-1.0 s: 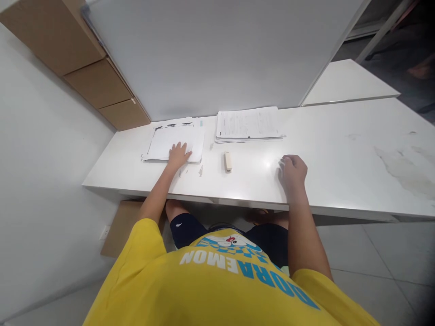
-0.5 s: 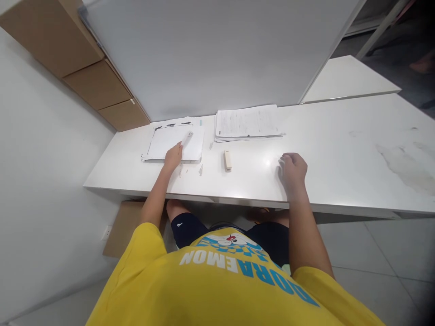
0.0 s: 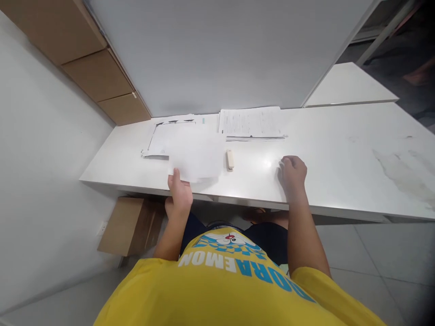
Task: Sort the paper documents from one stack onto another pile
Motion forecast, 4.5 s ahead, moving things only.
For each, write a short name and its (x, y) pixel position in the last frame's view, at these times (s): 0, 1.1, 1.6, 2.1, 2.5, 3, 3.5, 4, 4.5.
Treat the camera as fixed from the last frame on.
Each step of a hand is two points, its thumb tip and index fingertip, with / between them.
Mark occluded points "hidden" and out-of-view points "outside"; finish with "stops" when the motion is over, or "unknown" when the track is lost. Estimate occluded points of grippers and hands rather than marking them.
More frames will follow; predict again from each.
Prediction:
blank white paper sheets: (197, 152) (220, 193) (222, 194) (236, 182) (222, 184) (225, 177) (226, 179) (243, 186) (250, 189)
left hand: (175, 166)/(178, 163) (196, 193)/(192, 189) (199, 183)/(200, 181) (209, 178)/(207, 173) (201, 177)/(198, 173) (202, 179)/(200, 172) (201, 184)/(201, 177) (213, 183)/(216, 173) (217, 187)/(222, 178)
right hand: (285, 161)/(282, 159) (246, 195)/(240, 192) (247, 207)/(239, 199) (252, 192)/(259, 176) (245, 183)/(246, 183) (244, 185)/(246, 179) (251, 185)/(253, 178) (270, 189)/(273, 178) (275, 193)/(279, 183)

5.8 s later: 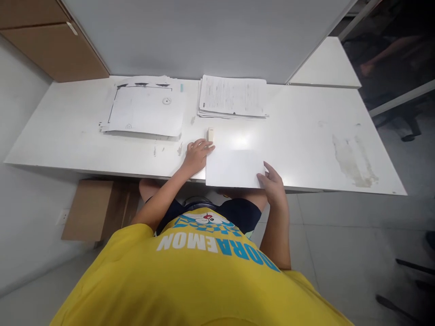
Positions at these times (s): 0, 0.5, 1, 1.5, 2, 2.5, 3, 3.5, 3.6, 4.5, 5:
blank white paper sheets: (235, 168) (261, 135) (223, 92) (233, 98) stops
white paper with round seal: (145, 110) (145, 110) (145, 110) (145, 110) (145, 110) (147, 135) (168, 168) (185, 169) (188, 169) (242, 181) (242, 178)
left hand: (204, 153)/(216, 150) (203, 151)/(211, 139) (200, 149)/(201, 135) (200, 148)/(203, 138) (133, 137)/(140, 124) (146, 155)/(153, 147) (162, 182)/(170, 177) (190, 187)/(193, 174) (192, 184)/(195, 171) (220, 183)/(228, 175) (196, 195)/(195, 194)
right hand: (256, 173)/(261, 162) (282, 150)/(290, 139) (245, 95)/(244, 88) (261, 129)/(261, 121) (291, 170)/(295, 167) (291, 171)/(297, 169) (241, 178)/(223, 181) (214, 183)/(211, 181) (216, 186)/(214, 185) (282, 192)/(285, 190) (231, 170)/(231, 158)

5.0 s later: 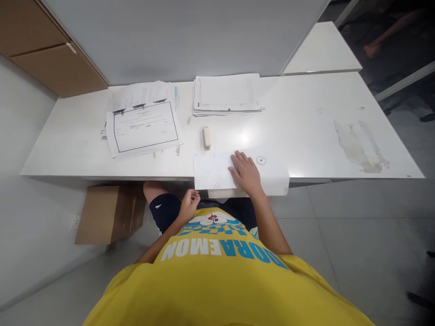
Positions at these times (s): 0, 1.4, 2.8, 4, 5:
white paper with round seal: (239, 173) (240, 177) (246, 168) (229, 92) (226, 92)
left hand: (197, 193)/(196, 193) (210, 182)/(211, 176) (205, 155)/(206, 144) (197, 146)/(196, 132) (201, 147)/(199, 135)
right hand: (230, 166)/(229, 154) (213, 159)/(208, 155) (218, 143)/(218, 146) (223, 60)/(221, 66) (221, 111)/(223, 101)

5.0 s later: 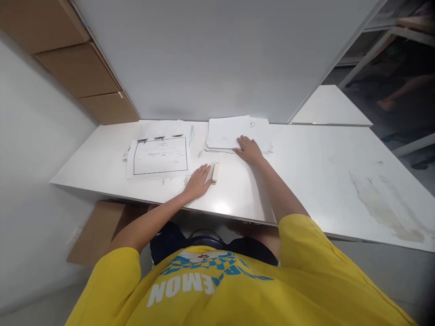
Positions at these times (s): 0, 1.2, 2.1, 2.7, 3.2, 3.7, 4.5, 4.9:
certificate with full black border: (159, 155) (157, 157) (171, 189) (171, 191) (179, 200) (184, 212) (200, 213) (222, 211)
left hand: (210, 179)/(209, 167) (171, 173)/(171, 158) (128, 202)/(132, 205) (138, 212)/(140, 211) (149, 221)/(150, 213) (150, 208)/(155, 207) (169, 196)/(169, 194) (186, 187)/(187, 178)
right hand: (233, 148)/(236, 139) (260, 172)/(254, 165) (198, 228)/(195, 234) (204, 209)/(204, 223) (213, 217)/(210, 218) (218, 229)/(218, 234) (233, 220)/(231, 218) (257, 224)/(256, 221)

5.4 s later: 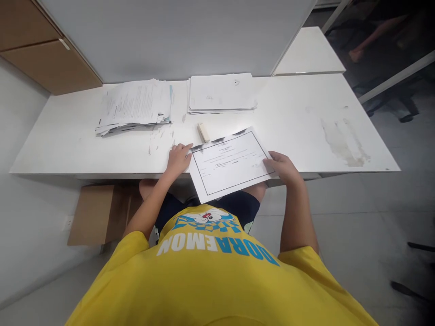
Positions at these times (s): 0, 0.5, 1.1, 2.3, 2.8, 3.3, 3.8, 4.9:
certificate with full black border: (230, 164) (239, 156) (246, 152) hidden (215, 93) (219, 96) stops
white sheet with printed text: (136, 103) (136, 103) (136, 103) (136, 103) (136, 103) (136, 103) (136, 103) (124, 107)
left hand: (190, 154)/(192, 144) (199, 151)/(197, 139) (198, 144)/(208, 132) (194, 142)/(200, 130) (192, 143)/(195, 129) (188, 138)/(192, 127) (153, 129)/(148, 118) (141, 123)/(147, 124)
right hand: (263, 160)/(261, 157) (270, 150)/(268, 147) (280, 150)/(278, 147) unknown

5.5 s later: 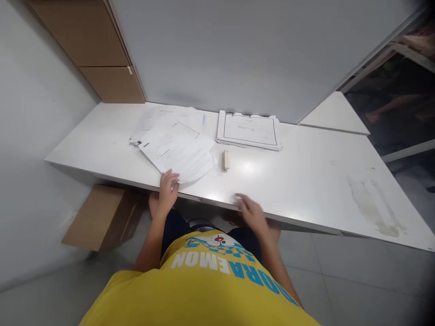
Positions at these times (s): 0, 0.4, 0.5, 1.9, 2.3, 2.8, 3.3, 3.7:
white sheet with printed text: (188, 158) (203, 178) (201, 181) (199, 201) (214, 196) (232, 203) (251, 195) hidden
paper with half-page black border: (164, 143) (172, 142) (172, 142) (134, 189) (175, 195) (194, 199) (205, 199) (217, 198)
left hand: (176, 182)/(179, 183) (191, 212)/(195, 211) (191, 215)/(195, 211) (133, 204)/(134, 197) (159, 210)/(156, 210) (178, 212)/(175, 211) (159, 196)/(159, 194) (179, 194)/(176, 189)
right hand: (239, 200)/(235, 195) (200, 203)/(197, 208) (202, 203)/(201, 205) (211, 220)/(207, 208) (204, 220)/(200, 210) (224, 210)/(220, 207) (238, 207)/(236, 202) (249, 197)/(250, 189)

